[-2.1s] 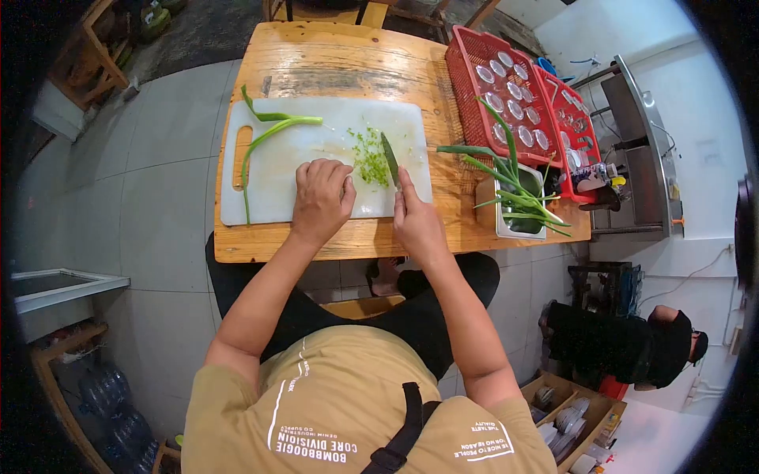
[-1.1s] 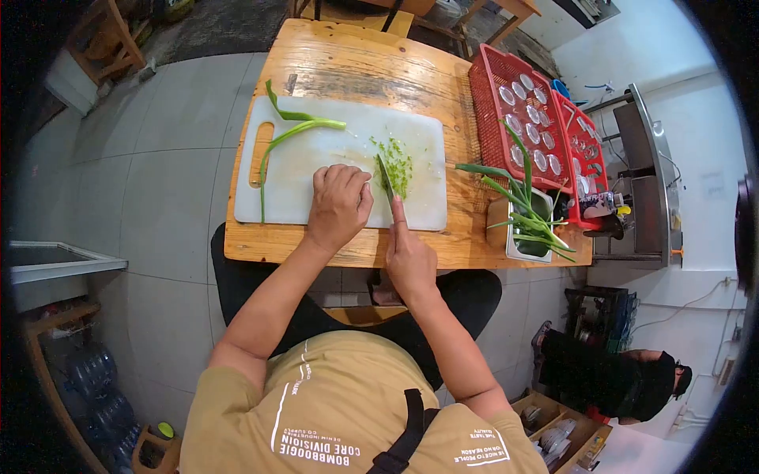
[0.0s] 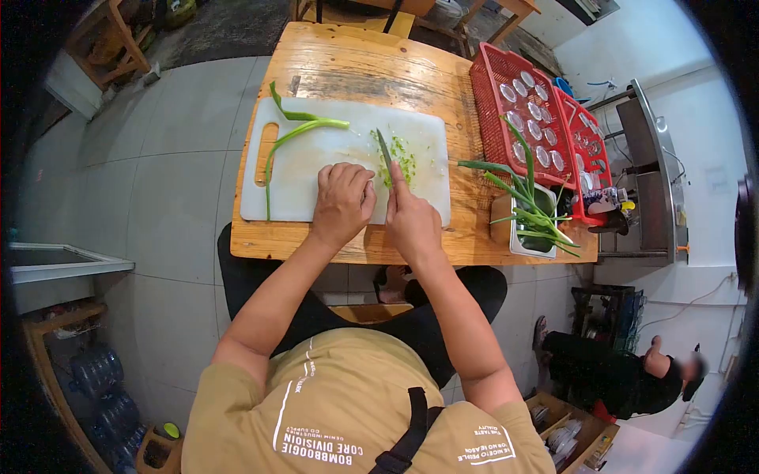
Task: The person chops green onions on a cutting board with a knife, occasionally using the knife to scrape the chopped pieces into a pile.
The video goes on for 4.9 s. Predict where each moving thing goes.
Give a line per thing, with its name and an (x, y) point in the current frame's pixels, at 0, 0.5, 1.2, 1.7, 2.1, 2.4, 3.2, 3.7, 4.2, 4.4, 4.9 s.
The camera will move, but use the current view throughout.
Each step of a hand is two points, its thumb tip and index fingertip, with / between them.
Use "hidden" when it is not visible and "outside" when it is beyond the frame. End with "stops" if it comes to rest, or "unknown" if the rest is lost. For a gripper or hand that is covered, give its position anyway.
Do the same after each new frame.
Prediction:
kitchen knife: (388, 161) (392, 164) (396, 176) (389, 169) (394, 170) (393, 175) (394, 158) (414, 169) (405, 182) (417, 178) (426, 176)
right hand: (391, 194)/(396, 159) (398, 199)/(401, 164) (401, 220)/(407, 184) (394, 213)/(399, 175) (398, 208)/(405, 171) (395, 218)/(403, 181) (391, 199)/(402, 162) (414, 207)/(423, 174) (412, 220)/(417, 184) (414, 217)/(421, 183) (424, 214)/(434, 181)

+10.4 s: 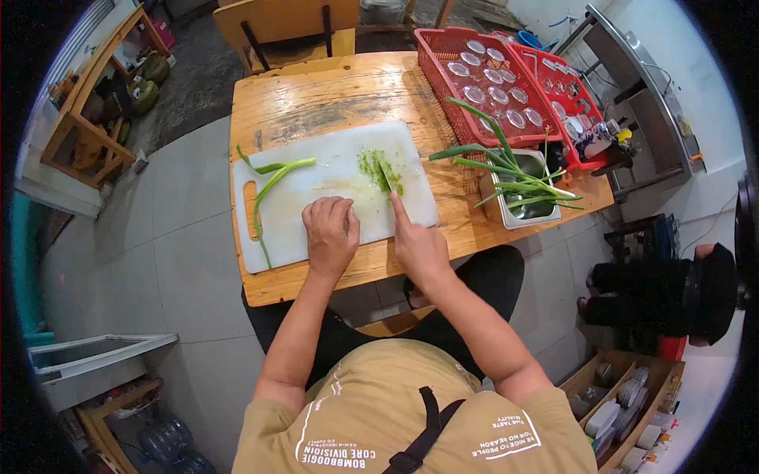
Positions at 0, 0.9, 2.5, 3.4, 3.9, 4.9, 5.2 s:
kitchen knife: (390, 187) (387, 195) (395, 167) (392, 187) (402, 201) (412, 202) (404, 197)
left hand: (350, 209)/(350, 200) (348, 208)/(348, 198) (350, 208)/(349, 199) (350, 210)/(349, 199) (381, 220)/(406, 195) (358, 183)/(382, 160) (370, 204)/(399, 187)
right hand: (399, 229)/(398, 191) (398, 236)/(394, 198) (403, 195)/(402, 164) (398, 215)/(399, 186) (403, 214)/(403, 192) (422, 220)/(415, 198) (413, 213)/(406, 194)

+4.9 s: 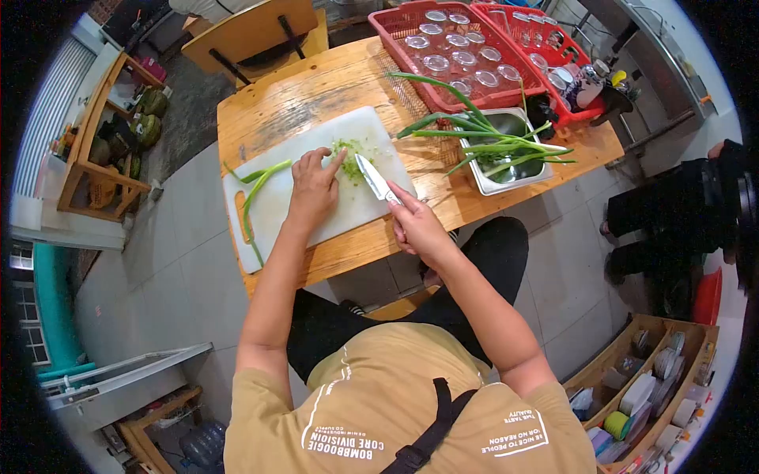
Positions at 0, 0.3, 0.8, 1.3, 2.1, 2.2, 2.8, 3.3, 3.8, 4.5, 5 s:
kitchen knife: (378, 184) (371, 180) (378, 191) (368, 183) (379, 187) (385, 187) (388, 183) (390, 171) (388, 173) (369, 203) (360, 212)
green onion stalk with two leaves: (260, 182) (260, 182) (260, 182) (260, 182) (260, 182) (260, 182) (260, 182) (255, 178) (259, 191) (303, 211) (306, 211)
left hand: (330, 175)/(347, 149) (342, 193)/(364, 171) (331, 181)/(333, 160) (359, 202)/(376, 182) (338, 173)/(343, 156) (341, 171)/(344, 160) (338, 176)/(336, 167) (279, 169)/(276, 157) (283, 167)/(280, 157) (333, 192)/(332, 183) (338, 188)/(335, 182)
right hand: (388, 200)/(385, 180) (380, 195)/(375, 177) (385, 205)/(390, 192) (384, 210)/(385, 187) (397, 213)/(397, 193) (402, 213)/(403, 194) (404, 210)/(407, 200) (403, 196)/(405, 183) (401, 194)/(403, 180) (383, 229)/(381, 200) (372, 238)/(369, 208)

